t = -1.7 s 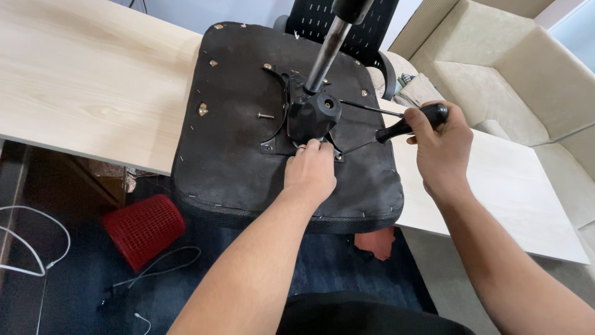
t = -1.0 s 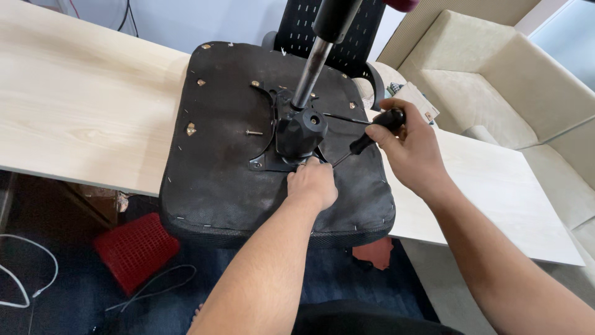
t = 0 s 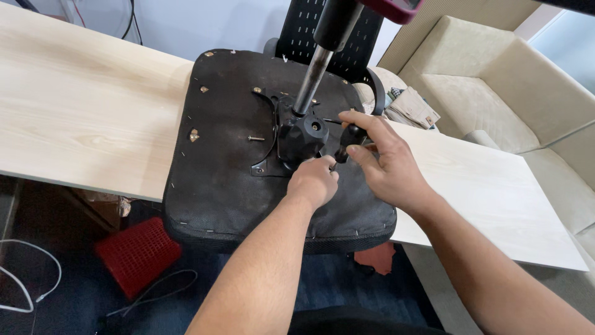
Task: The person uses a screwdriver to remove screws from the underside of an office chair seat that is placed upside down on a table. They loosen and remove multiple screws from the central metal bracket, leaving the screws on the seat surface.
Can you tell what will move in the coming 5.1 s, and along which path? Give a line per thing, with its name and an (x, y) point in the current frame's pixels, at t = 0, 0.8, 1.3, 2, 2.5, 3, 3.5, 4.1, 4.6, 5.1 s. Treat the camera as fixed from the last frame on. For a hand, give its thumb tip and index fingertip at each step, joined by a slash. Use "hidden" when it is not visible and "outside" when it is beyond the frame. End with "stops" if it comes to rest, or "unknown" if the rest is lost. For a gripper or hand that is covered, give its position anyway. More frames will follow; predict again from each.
black-handled screwdriver: (346, 149) (349, 152) (356, 141) (356, 136) (353, 136) (355, 137) (357, 135) stops
left hand: (332, 175)/(333, 166) (349, 166)/(345, 154) (361, 155)/(350, 148) (356, 154)/(350, 141) stops
right hand: (351, 150)/(343, 116) (357, 144)/(351, 123) (364, 130)/(359, 113) (372, 127)/(364, 109) (366, 129)/(363, 109) (368, 129)/(362, 112) (372, 129)/(365, 109) (367, 131)/(371, 108) (368, 128)/(372, 106) (370, 125)/(372, 101)

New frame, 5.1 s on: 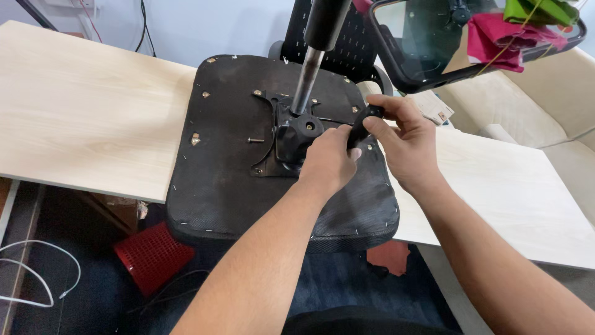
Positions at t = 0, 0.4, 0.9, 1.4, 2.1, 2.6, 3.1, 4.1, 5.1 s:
black-handled screwdriver: (358, 131) (359, 135) (362, 134) (364, 132) (367, 134) (364, 135) (368, 134) (367, 133) (374, 127)
left hand: (357, 151)/(351, 139) (360, 153)/(351, 136) (361, 152)/(354, 138) (360, 151)/(356, 135) (366, 151)/(357, 135) (363, 155)/(356, 135) (367, 156)/(360, 137) (363, 152)/(359, 135) (373, 146)/(364, 129)
right hand: (367, 122)/(369, 99) (368, 121)/(370, 103) (374, 121)/(374, 102) (377, 121)/(376, 102) (378, 120)/(377, 104) (376, 127)/(374, 106) (379, 128)/(377, 106) (376, 129)/(374, 106) (389, 113)/(391, 92)

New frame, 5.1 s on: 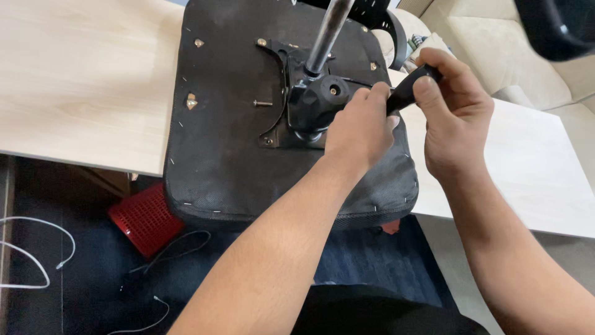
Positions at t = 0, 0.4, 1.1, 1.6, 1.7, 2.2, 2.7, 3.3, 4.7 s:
black-handled screwdriver: (399, 98) (391, 111) (392, 111) (392, 111) (391, 116) (393, 115) (393, 112) (394, 116) (395, 111)
left hand: (394, 121)/(383, 100) (384, 133)/(377, 116) (387, 132)/(381, 107) (387, 134)/(377, 115) (389, 139)/(372, 118) (388, 137)/(379, 114) (384, 136)/(378, 113) (386, 142)/(373, 117) (387, 130)/(379, 105)
right hand: (422, 82)/(426, 55) (416, 103)/(417, 79) (414, 101)/(413, 76) (412, 106)/(408, 82) (406, 109)/(407, 84) (413, 105)/(410, 83) (417, 105)/(416, 78) (411, 110)/(411, 83) (412, 98)/(410, 74)

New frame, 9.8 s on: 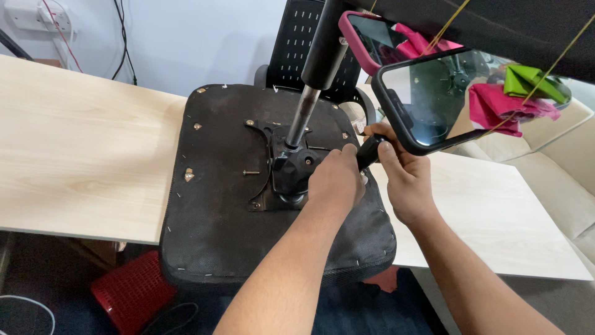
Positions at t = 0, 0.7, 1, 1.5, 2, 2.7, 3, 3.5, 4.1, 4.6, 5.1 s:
left hand: (363, 178)/(350, 158) (367, 179)/(357, 157) (365, 174)/(353, 155) (364, 178)/(354, 160) (365, 177)/(355, 161) (361, 173)/(358, 159) (363, 172)/(355, 157) (364, 171)/(357, 152) stops
right hand: (383, 146)/(373, 131) (384, 146)/(382, 130) (383, 151)/(380, 133) (385, 149)/(379, 130) (378, 145)/(376, 128) (388, 139)/(386, 120) (390, 140)/(385, 121) (387, 138)/(384, 119) (383, 143)/(379, 125) (386, 149)/(389, 125) (385, 152)/(385, 128)

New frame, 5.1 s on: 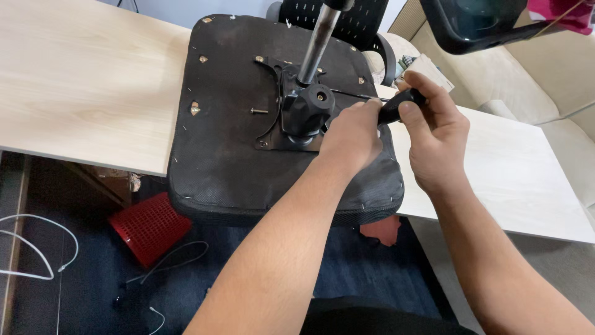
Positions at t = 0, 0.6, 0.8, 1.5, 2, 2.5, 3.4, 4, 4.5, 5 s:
right hand: (405, 107)/(408, 79) (413, 102)/(419, 73) (408, 102)/(411, 80) (413, 99)/(413, 79) (409, 101)/(414, 82) (410, 103)/(416, 81) (412, 103)/(415, 80) (411, 102)/(411, 79) (415, 98)/(415, 77) (414, 97)/(412, 78)

